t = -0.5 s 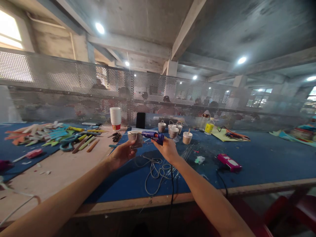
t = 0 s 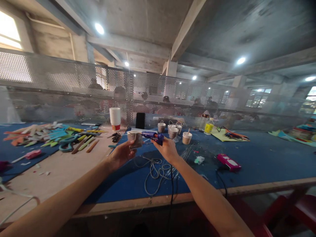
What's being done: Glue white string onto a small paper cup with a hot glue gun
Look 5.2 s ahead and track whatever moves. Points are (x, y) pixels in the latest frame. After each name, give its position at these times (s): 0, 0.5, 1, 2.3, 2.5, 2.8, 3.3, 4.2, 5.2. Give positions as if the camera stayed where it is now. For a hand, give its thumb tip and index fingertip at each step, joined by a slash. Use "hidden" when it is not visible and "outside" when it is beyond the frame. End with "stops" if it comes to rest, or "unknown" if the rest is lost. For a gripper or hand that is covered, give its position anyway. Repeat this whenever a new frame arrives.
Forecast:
small string-wrapped paper cup: (135, 139) (134, 139) (135, 139) (134, 139) (134, 140) (136, 141) (136, 142) (138, 144) (140, 145)
blue hot glue gun: (155, 138) (155, 137) (155, 138) (160, 131) (166, 134) (170, 145) (172, 147) (176, 153) (176, 153)
left hand: (135, 143)/(138, 139) (135, 143)/(139, 138) (134, 142)/(139, 139) (134, 142)/(139, 139) (135, 144)/(139, 140) (137, 144)/(140, 140) (139, 146)/(141, 141) (140, 147)/(144, 141) (141, 148)/(146, 140)
right hand: (152, 141)/(155, 137) (152, 141)/(155, 137) (152, 141)/(155, 138) (156, 135)/(158, 140) (164, 136)/(164, 140) (169, 148)/(176, 153) (150, 148)/(153, 147) (145, 143)/(147, 144) (149, 139)/(151, 141)

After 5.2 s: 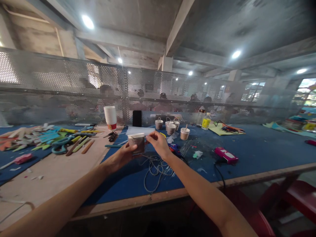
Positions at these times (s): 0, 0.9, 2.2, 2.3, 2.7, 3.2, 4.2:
small string-wrapped paper cup: (137, 143) (137, 143) (138, 144) (137, 143) (138, 142) (139, 136) (140, 135)
left hand: (138, 146)/(143, 138) (137, 145)/(144, 139) (137, 146)/(143, 141) (136, 145)/(143, 141) (138, 142)/(145, 140) (141, 138)/(144, 137) (140, 137)/(144, 133)
right hand: (146, 136)/(148, 139) (147, 137)/(148, 139) (145, 137)/(148, 139) (146, 136)/(147, 139) (144, 141)/(147, 137) (145, 141)/(144, 139) (173, 149)/(181, 155)

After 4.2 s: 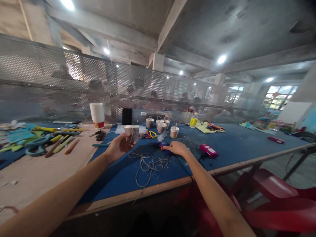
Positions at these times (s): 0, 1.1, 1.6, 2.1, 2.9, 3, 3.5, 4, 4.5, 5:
blue hot glue gun: (164, 145) (151, 123) (147, 132) stops
right hand: (163, 147)/(171, 152) (148, 131)/(146, 131) (144, 138)/(145, 137) (144, 138)/(146, 137) (145, 138)/(147, 137) stops

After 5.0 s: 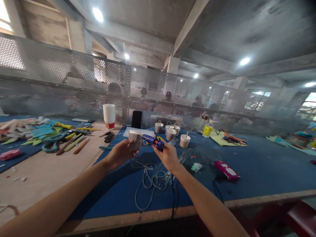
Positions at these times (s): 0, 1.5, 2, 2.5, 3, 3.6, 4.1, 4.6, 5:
blue hot glue gun: (154, 142) (155, 141) (155, 141) (155, 141) (154, 143) (162, 133) (162, 143) (164, 146) (166, 149)
right hand: (153, 146)/(155, 144) (154, 146)/(155, 142) (155, 146)/(156, 144) (155, 146)/(156, 143) (153, 147)/(155, 146) (158, 139)/(160, 143) (158, 149)/(164, 152) (163, 151)/(170, 155) (156, 145)/(159, 147)

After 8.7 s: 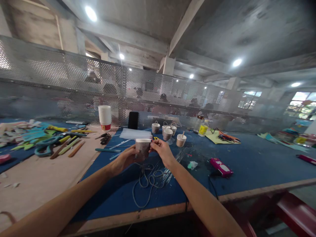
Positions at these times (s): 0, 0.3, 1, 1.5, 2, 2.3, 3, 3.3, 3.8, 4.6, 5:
small string-wrapped paper cup: (143, 149) (141, 149) (141, 149) (137, 146) (133, 143) (133, 142) (131, 142) (133, 143) stops
blue hot glue gun: (166, 149) (166, 149) (166, 149) (166, 149) (166, 149) (162, 151) (159, 136) (156, 135) (154, 140) (152, 144) (153, 143)
left hand: (140, 150)/(146, 144) (145, 154)/(148, 148) (143, 153)/(148, 150) (139, 148)/(145, 147) (133, 144)/(139, 142) (133, 143)/(139, 141) (132, 142)/(136, 140) (134, 145)/(139, 142) stops
right hand: (150, 144)/(152, 144) (148, 145)/(150, 146) (148, 146)/(150, 147) (145, 149)/(146, 148) (158, 145)/(161, 146) (161, 155)/(167, 156) (161, 139)/(161, 141) (157, 142)/(157, 145) (151, 147)/(152, 150) (150, 149)/(151, 146) (150, 149)/(152, 146)

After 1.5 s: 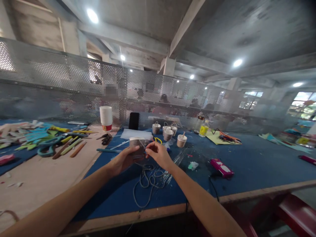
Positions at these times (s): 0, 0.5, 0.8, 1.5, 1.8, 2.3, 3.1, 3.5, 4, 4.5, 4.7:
small string-wrapped paper cup: (138, 147) (134, 144) (134, 143) (132, 142) (134, 143) stops
blue hot glue gun: (167, 147) (167, 147) (162, 152) (157, 137) (151, 135) (153, 140) (152, 144) stops
left hand: (140, 148)/(146, 147) (134, 144)/(140, 142) (134, 144)/(139, 141) (133, 143)/(137, 141) (135, 145)/(140, 142) stops
right hand: (146, 150)/(147, 148) (159, 145)/(161, 147) (162, 155)/(168, 157) (162, 139)/(161, 141) (158, 142)/(157, 146) (152, 147)/(152, 150) (151, 149)/(152, 146) stops

